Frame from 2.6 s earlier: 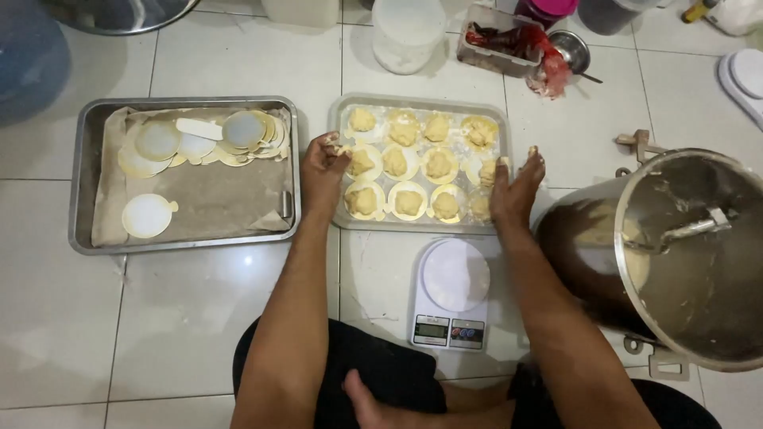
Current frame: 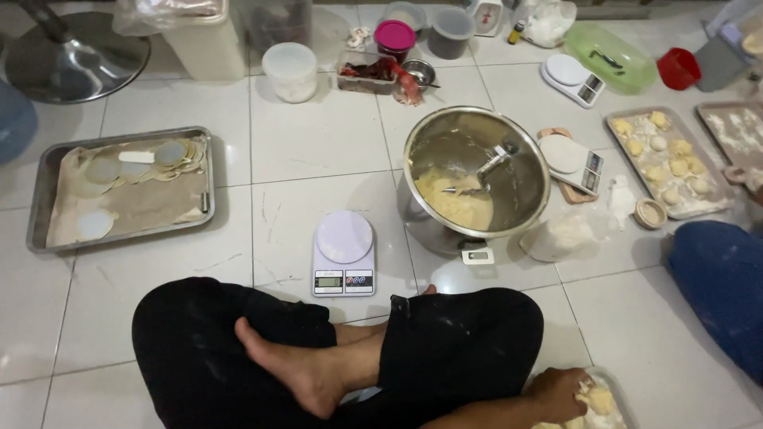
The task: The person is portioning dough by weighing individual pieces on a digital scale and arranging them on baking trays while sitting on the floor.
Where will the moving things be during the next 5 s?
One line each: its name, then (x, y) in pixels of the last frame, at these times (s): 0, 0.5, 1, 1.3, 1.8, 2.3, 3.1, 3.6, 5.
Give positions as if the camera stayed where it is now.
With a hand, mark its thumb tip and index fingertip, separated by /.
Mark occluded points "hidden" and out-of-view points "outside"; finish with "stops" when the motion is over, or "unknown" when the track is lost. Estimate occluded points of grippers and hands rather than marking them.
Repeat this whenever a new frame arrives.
gray tray of dough balls: (587, 412) (580, 427) outside outside (619, 402) (617, 384) (569, 356) stops
left hand: (579, 410)/(587, 388) (556, 401)/(553, 377) (556, 383)/(557, 361) (555, 372)/(554, 348) (566, 379)/(563, 354) (585, 398)/(589, 376) (329, 239)/(325, 222) (276, 221)/(272, 211) (282, 229)/(278, 218)

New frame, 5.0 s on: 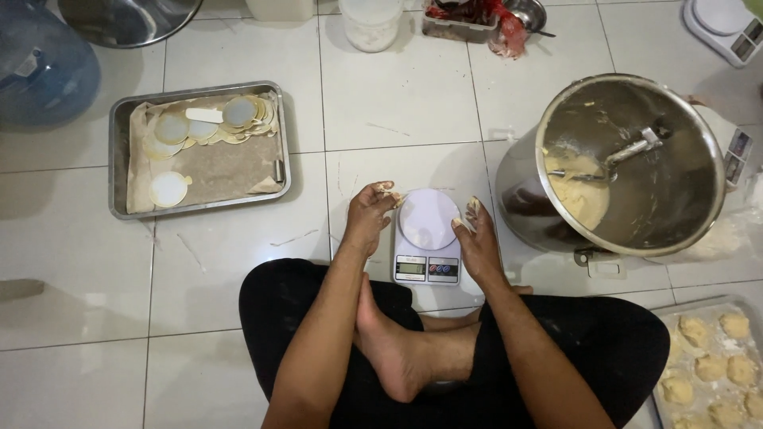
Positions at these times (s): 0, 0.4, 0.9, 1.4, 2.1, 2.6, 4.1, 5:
left hand: (400, 199)/(393, 185) (399, 199)/(392, 183) (397, 195)/(391, 182) (429, 197)/(430, 178) (403, 219)/(406, 205) (490, 257)/(468, 231) outside (442, 239)/(437, 217)
right hand: (457, 222)/(475, 204) (454, 226)/(473, 203) (465, 245)/(470, 209) (673, 306)/(666, 250) (673, 307)/(705, 287) (444, 242)/(454, 210) (509, 274)/(481, 248) (492, 271)/(494, 232)

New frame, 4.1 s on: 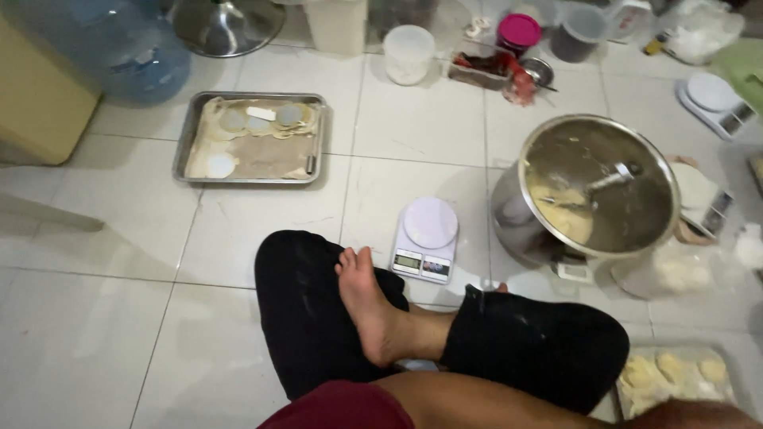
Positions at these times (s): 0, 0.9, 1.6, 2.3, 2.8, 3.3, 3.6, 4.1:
left hand: (709, 427)/(729, 400) (415, 215)/(412, 198) (373, 222)/(368, 210) (392, 229)/(389, 216) (397, 226)/(395, 214) stops
right hand: (476, 266)/(457, 249) (456, 250)/(461, 221) (436, 248)/(440, 230) (437, 249)/(439, 232) (445, 250)/(446, 235) stops

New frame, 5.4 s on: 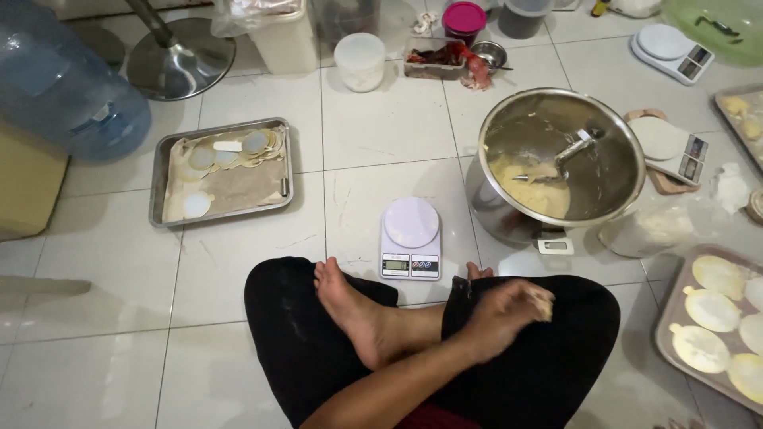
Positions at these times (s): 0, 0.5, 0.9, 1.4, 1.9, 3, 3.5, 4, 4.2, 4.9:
pink tray with round cake boards: (722, 329) (722, 329) (722, 329) (722, 329) (722, 329) outside outside (534, 171) (387, 153) (365, 152)
left hand: (538, 309)/(546, 297) (616, 375)/(618, 368) (642, 367)/(642, 357) (634, 332)/(637, 319) (720, 320)/(710, 317) (667, 304)/(661, 290) outside/(760, 255) (436, 145)/(427, 106) (291, 146)/(273, 117) (313, 148)/(303, 139)

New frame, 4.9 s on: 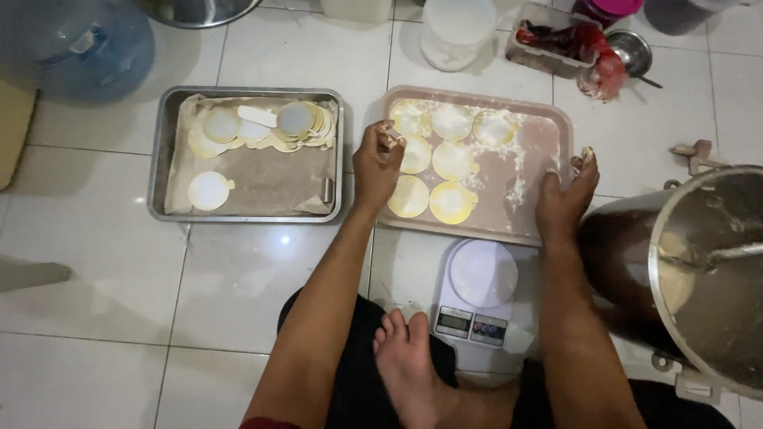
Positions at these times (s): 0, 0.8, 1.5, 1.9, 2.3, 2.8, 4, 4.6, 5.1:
left hand: (403, 141)/(390, 124) (535, 190)/(522, 149) (720, 290)/(679, 210) (615, 247)/(609, 208) (504, 240)/(502, 214) (492, 231)/(491, 208) (488, 232)/(488, 210) (486, 235)/(488, 214) (400, 203)/(396, 180)
right hand: (553, 175)/(590, 150) (557, 216)/(588, 175) (746, 299)/outside (712, 259)/(722, 205) (664, 255)/(659, 196) (725, 241)/(718, 222) (678, 234)/(679, 225) (683, 251)/(688, 219) outside

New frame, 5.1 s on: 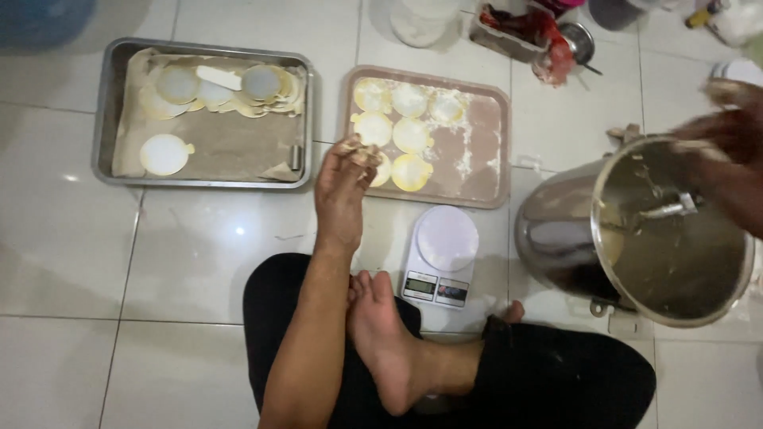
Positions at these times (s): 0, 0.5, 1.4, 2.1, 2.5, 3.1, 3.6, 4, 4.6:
stack of round gold cake boards: (261, 82) (261, 82) (249, 79) (350, 104) (459, 176) (465, 166) (470, 165) (472, 170) (482, 183)
left hand: (358, 163)/(354, 143) (208, 88)/(208, 74) (196, 77)/(199, 77) (277, 82)/(272, 78) (367, 116)/(367, 115) (423, 146)/(423, 147) (449, 141)/(441, 128) (472, 134)/(462, 115) (474, 125)/(463, 108)
right hand: (669, 158)/(704, 89) (293, 68)/(274, 29) (269, 78)/(266, 39) (351, 97)/(380, 58) (457, 171)/(493, 137) (468, 161)/(495, 136) (474, 162)/(499, 140) (477, 168)/(497, 139) (486, 174)/(508, 151)

